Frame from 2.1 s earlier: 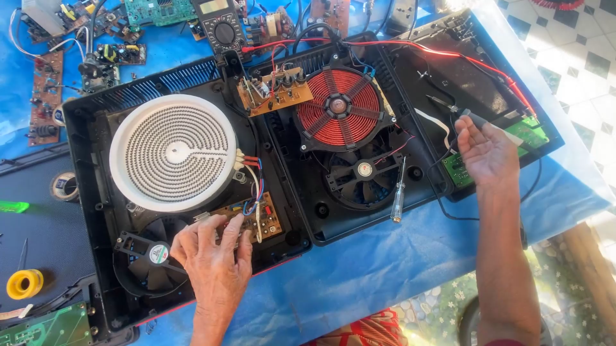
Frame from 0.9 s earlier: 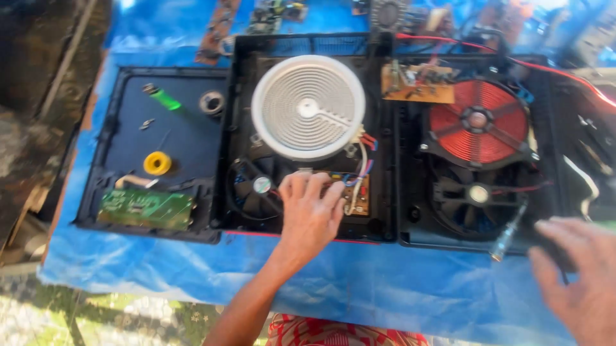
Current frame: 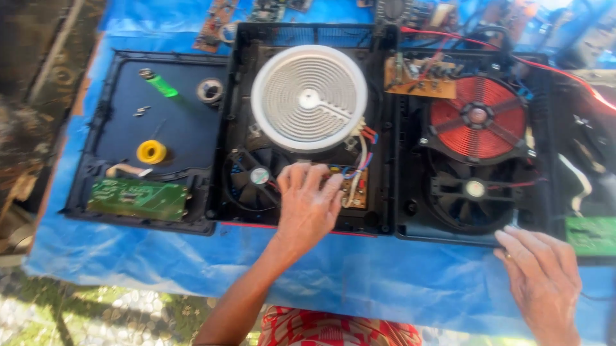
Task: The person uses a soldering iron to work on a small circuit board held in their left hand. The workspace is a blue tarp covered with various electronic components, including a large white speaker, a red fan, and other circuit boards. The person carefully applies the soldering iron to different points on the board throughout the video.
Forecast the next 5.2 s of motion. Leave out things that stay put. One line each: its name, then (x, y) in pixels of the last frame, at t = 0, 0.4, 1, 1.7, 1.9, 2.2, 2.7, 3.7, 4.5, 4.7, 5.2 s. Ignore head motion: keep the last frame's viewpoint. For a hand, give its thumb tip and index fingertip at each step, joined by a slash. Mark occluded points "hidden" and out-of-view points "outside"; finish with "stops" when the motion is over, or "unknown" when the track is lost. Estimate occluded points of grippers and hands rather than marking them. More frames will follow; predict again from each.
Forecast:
clear tester screwdriver: (514, 221) (595, 230) (513, 181) (541, 185) (575, 190) (605, 192) (567, 170) (581, 172) (581, 184) (574, 185) (540, 194)
brown circuit board with black capacitors: (421, 77) (421, 77) (421, 77) (421, 77) (421, 77) (421, 77) (421, 77) (423, 75) (426, 185) stops
left hand: (339, 190)/(339, 178) (344, 188)/(347, 178) (432, 187)/(446, 177) (440, 177)/(442, 174) (440, 182)/(436, 180) (437, 194)/(428, 187) (436, 191)/(432, 186) (410, 98)/(421, 59) (410, 213)/(422, 170) (409, 213)/(421, 171) (399, 212)/(423, 160)
right hand: (500, 248)/(500, 232) (599, 252)/outside (539, 186)/(536, 180) (555, 194)/(558, 189) (614, 205)/(607, 198) outside (593, 180)/(596, 175) outside outside outside (582, 197)/(577, 190)

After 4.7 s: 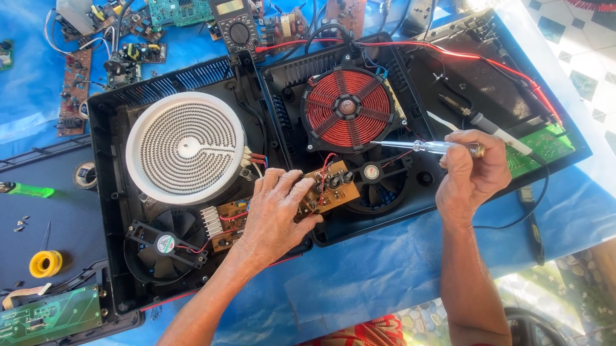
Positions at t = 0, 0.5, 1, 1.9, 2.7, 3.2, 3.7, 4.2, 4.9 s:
grey and white soldering iron: (496, 130) (496, 130) (496, 130) (496, 130) (496, 130) (496, 130) (496, 130) (496, 130) (507, 113)
clear tester screwdriver: (427, 146) (407, 164) (392, 168) (388, 169) (344, 205) (347, 217) (404, 260) (377, 246) (380, 243)
brown circuit board with black capacitors: (321, 189) (321, 191) (319, 193) (270, 200) (276, 204) (282, 207) (284, 209) (286, 207) (289, 205)
left hand: (320, 219)/(312, 179) (312, 223)/(307, 169) (307, 228)/(303, 180) (265, 229)/(241, 191) (268, 232)/(256, 189) (273, 237)/(258, 187) (276, 238)/(259, 192) (277, 236)/(261, 189) (282, 236)/(265, 190)
right hand: (460, 146)/(460, 136) (435, 154)/(432, 149) (415, 158)/(414, 153) (416, 160)/(410, 152) (342, 213)/(346, 205) (344, 222)/(344, 216) (413, 270)/(412, 261) (409, 243)/(406, 236) (512, 105)/(514, 96)

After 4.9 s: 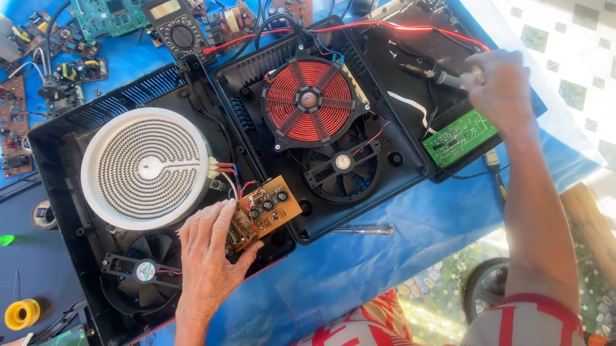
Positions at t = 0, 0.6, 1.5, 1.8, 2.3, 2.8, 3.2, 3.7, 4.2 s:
grey and white soldering iron: (461, 83) (438, 108) (359, 255) (396, 215) (338, 232) (370, 185) (372, 178) (341, 200) (326, 210)
left hand: (259, 244)/(232, 203) (264, 258)/(222, 216) (310, 257)/(317, 258) (261, 271)/(253, 227) (251, 249)/(213, 220) (244, 243)/(220, 219) (235, 244)/(219, 217) (262, 243)/(225, 205) (268, 244)/(230, 199)
right hand: (463, 75)/(465, 65) (455, 112)/(430, 108) (330, 271)/(307, 221) (370, 235)/(339, 195) (297, 256)/(292, 237) (334, 195)/(332, 186) (340, 195)/(336, 179) (308, 211)/(306, 201) (293, 221)/(291, 207)

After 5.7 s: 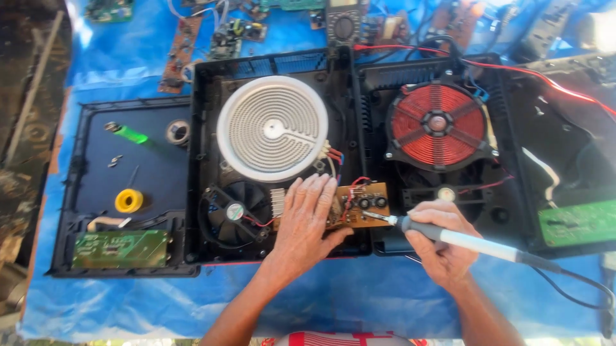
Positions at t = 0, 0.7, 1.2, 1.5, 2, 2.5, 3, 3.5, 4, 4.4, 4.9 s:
right hand: (408, 229)/(415, 215) (400, 230)/(403, 218) (404, 224)/(408, 214) (419, 223)/(422, 214) stops

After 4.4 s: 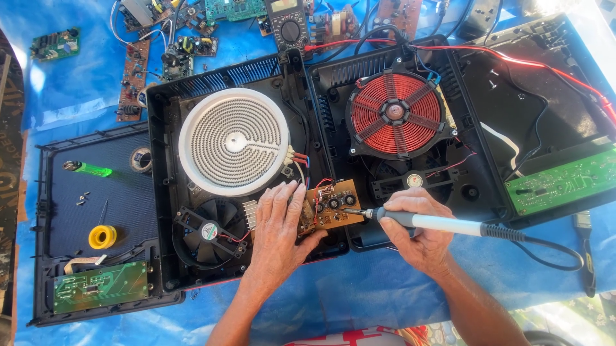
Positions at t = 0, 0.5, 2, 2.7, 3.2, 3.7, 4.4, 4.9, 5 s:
grey and white soldering iron: (413, 219) (413, 218) (414, 235) (418, 232) (417, 231) (421, 233) (424, 228) stops
right hand: (383, 215)/(386, 207) (386, 213)/(387, 207) (385, 225)/(387, 215) (389, 222)/(390, 212) (389, 220)/(389, 214) (391, 221)/(392, 214) (394, 218)/(397, 211) stops

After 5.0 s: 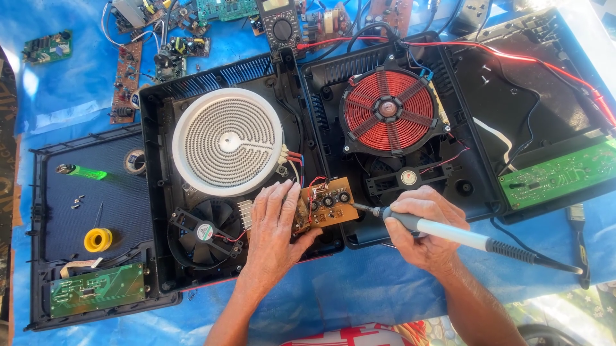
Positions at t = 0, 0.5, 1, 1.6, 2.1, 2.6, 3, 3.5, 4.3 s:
grey and white soldering iron: (419, 224) (418, 223) (417, 221) (416, 221) (416, 224) (410, 226) (406, 228) (402, 230) (401, 231)
right hand: (390, 214)/(391, 206) (388, 212)/(391, 207) (388, 213)/(392, 206) (389, 213)/(391, 205) (387, 215)/(389, 207) (382, 217)/(383, 209) (377, 219)/(378, 211) (373, 223)/(375, 215) (372, 223)/(373, 215)

